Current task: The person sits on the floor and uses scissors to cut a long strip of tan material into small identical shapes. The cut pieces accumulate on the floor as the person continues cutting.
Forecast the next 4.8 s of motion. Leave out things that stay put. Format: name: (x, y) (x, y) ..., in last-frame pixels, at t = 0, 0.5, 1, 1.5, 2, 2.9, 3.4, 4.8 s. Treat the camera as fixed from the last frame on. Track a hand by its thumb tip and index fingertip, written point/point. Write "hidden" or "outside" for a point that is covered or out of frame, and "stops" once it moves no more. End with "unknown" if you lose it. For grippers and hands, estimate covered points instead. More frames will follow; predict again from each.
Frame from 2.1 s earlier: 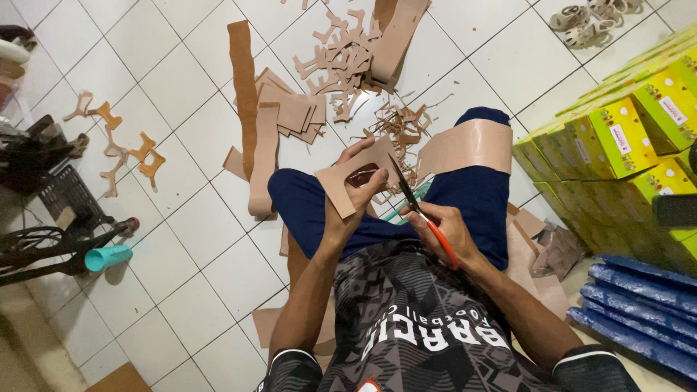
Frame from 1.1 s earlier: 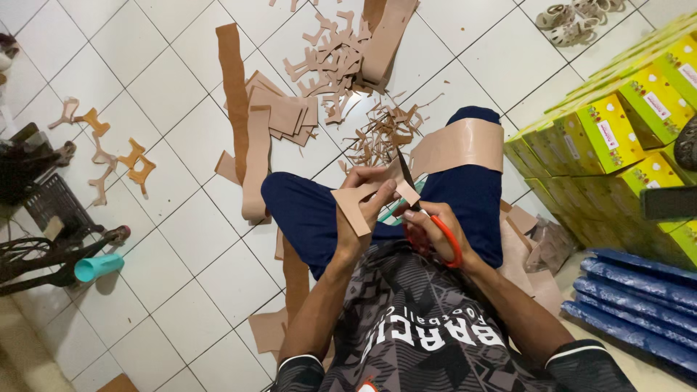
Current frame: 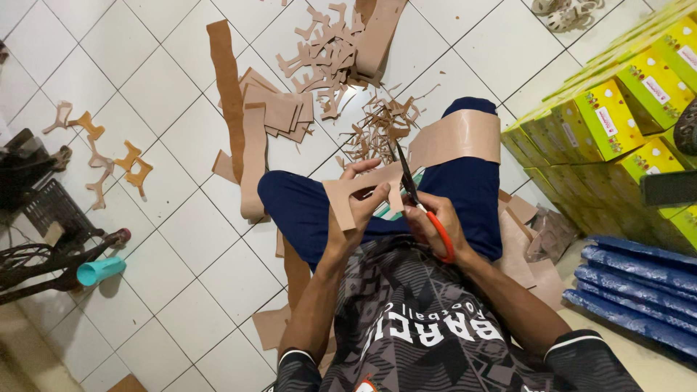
small tan cutout piece: (365, 182) (356, 173) (363, 142) (372, 136) (381, 145) (393, 166) (406, 196) (389, 191)
left hand: (386, 187)/(378, 164) (391, 182)/(387, 167) (383, 177)/(370, 152) (379, 169)/(376, 151) (389, 178)/(386, 161) (400, 183)/(382, 151) (392, 178)/(385, 161) (390, 181)/(376, 141)
right hand: (407, 208)/(408, 218) (404, 206)/(394, 203) (403, 210)/(397, 215) (405, 217)/(404, 224) (410, 213)/(403, 223) (412, 213)/(406, 218) (404, 206)/(393, 205) (414, 209)/(411, 214)

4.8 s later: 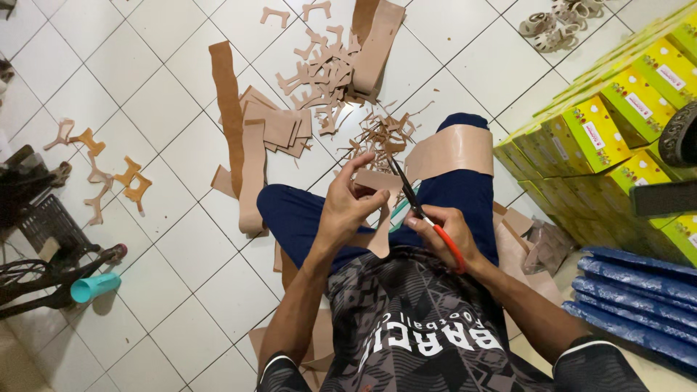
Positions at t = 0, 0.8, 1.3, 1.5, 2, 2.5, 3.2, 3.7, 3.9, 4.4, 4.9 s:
orange-handled scissors: (423, 217) (434, 190) (411, 210) (409, 209) (414, 210) (415, 211) (419, 203) (439, 219) (446, 221) (414, 256) (412, 232)
small tan cutout piece: (387, 203) (382, 212) (346, 181) (351, 185) (354, 189) (365, 192) (364, 195) (287, 96) hidden hidden hidden
long wide tan strip: (451, 151) (451, 151) (451, 151) (451, 151) (451, 151) (451, 151) (451, 151) (451, 151) (451, 151) (412, 153) (401, 149)
left hand: (387, 193)/(373, 154) (385, 222)/(380, 181) (368, 174)/(363, 164) (374, 178)/(370, 165) (378, 181)/(376, 171) (387, 181)/(384, 173) (384, 182)/(381, 172) (320, 86)/(322, 92) (402, 150)/(401, 153) (366, 162)/(365, 152) (357, 164)/(356, 158)
right hand: (411, 221)/(408, 226) (408, 200)/(410, 188) (406, 211)/(394, 210) (400, 213)/(390, 207) (405, 213)/(397, 220) (411, 210)/(400, 225) (415, 201)/(411, 222) (435, 216)/(425, 231) (441, 219)/(431, 233) (401, 273)/(398, 250) (414, 234)/(399, 247)

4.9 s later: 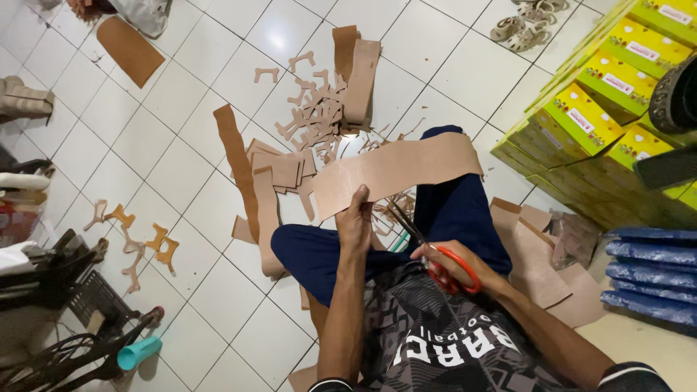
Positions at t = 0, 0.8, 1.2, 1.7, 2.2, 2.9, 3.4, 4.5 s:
orange-handled scissors: (426, 246) (414, 233) (415, 228) (421, 216) (416, 208) (417, 208) (423, 216) (427, 227)
long wide tan strip: (395, 169) (394, 184) (402, 171) (407, 172) (415, 145) (444, 151) (436, 155) (430, 159)
left hand: (361, 190)/(359, 185) (381, 208)/(377, 200) (367, 193)/(364, 190) (375, 197)/(372, 190) (369, 160)/(358, 141) (384, 172)/(378, 145) (378, 171)/(377, 156) (386, 196)/(385, 183)
right hand: (428, 248)/(417, 263) (408, 234)/(404, 252) (418, 229)/(405, 245) (415, 218)/(420, 238) (405, 206)/(414, 227) (408, 212)/(413, 228) (409, 220)/(425, 231) (417, 232)/(420, 247)

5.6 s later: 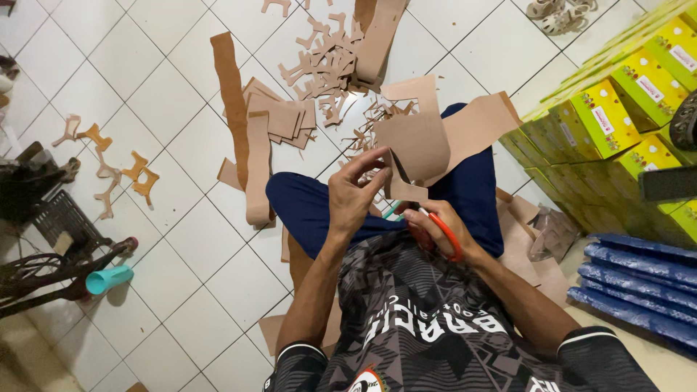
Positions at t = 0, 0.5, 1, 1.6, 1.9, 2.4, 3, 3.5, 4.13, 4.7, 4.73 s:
orange-handled scissors: (424, 211) (423, 211) (418, 207) (416, 221) (430, 204) (458, 206) (427, 209) (427, 212) (416, 213) stops
long wide tan strip: (446, 142) (445, 143) (443, 143) (435, 153) (447, 143) (485, 147) (440, 154) (433, 157) (426, 153) (432, 152) (433, 151)
left hand: (389, 172)/(385, 148) (395, 174)/(387, 151) (393, 181)/(384, 157) (370, 171)/(368, 152) (402, 157)/(396, 144) (417, 152)/(415, 133) (378, 163)/(377, 148) (378, 173)/(377, 159) (387, 186)/(382, 175) (383, 180)/(381, 170) (376, 176)/(377, 168)
right hand: (409, 212)/(399, 216) (412, 213)/(415, 230) (408, 211)/(411, 230) (403, 221)/(407, 236) (413, 203)/(406, 203) (439, 203)/(434, 193) (408, 207)/(399, 204) (409, 207)/(401, 216) (409, 214)/(402, 231) stops

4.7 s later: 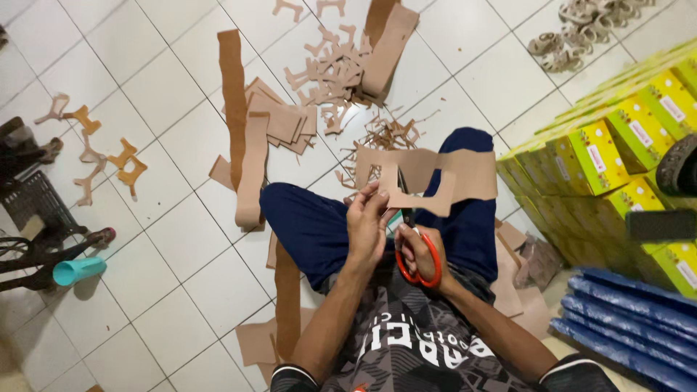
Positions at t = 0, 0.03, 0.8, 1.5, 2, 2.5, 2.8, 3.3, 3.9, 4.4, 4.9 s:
orange-handled scissors: (412, 226) (411, 225) (399, 205) (405, 201) (438, 192) (426, 191) (422, 199) (423, 200) (418, 197) (412, 200) (419, 194)
long wide tan strip: (436, 172) (437, 172) (468, 188) stops
small tan cutout piece: hidden hidden (354, 164) (352, 198) (395, 213) (356, 161) (344, 149) (363, 164) (359, 175) (349, 160) (361, 175)
left hand: (380, 193)/(379, 183) (373, 189)/(375, 181) (353, 174)/(349, 170) (355, 180)/(345, 173) (390, 207)/(397, 194) (378, 165)/(363, 137) (368, 153)/(352, 125) (385, 171)/(374, 145) (380, 177)/(368, 156) (371, 165)/(357, 139) (382, 181)/(371, 155)
right hand: (405, 226)/(399, 244) (406, 226)/(399, 243) (394, 204)/(383, 217) (401, 203)/(401, 220) (425, 201)/(421, 192) (405, 197)/(414, 173) (416, 201)/(407, 212) (406, 204)/(407, 206) (400, 207)/(401, 203) (394, 202)/(396, 197) (402, 199)/(401, 198)

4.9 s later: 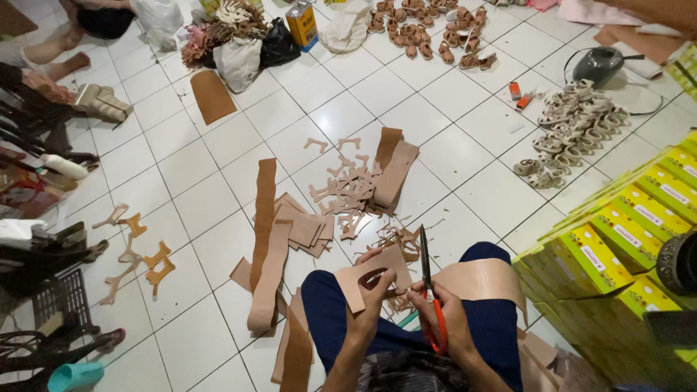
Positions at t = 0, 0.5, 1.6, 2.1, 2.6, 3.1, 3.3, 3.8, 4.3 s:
orange-handled scissors: (429, 290) (432, 285) (427, 281) (417, 288) (425, 294) (425, 291) (431, 295) (425, 304) (427, 300)
small tan cutout piece: (372, 268) (383, 269) (378, 267) (369, 273) (375, 273) (372, 266) (361, 245) (359, 238) (370, 237)
left hand: (392, 273)/(381, 250) (403, 277)/(394, 252) (397, 273)/(386, 248) (389, 279)/(378, 256) (395, 280)/(383, 255) (394, 270)/(389, 253) (383, 253)/(371, 227) (381, 244)/(369, 218) (395, 245)/(384, 216)

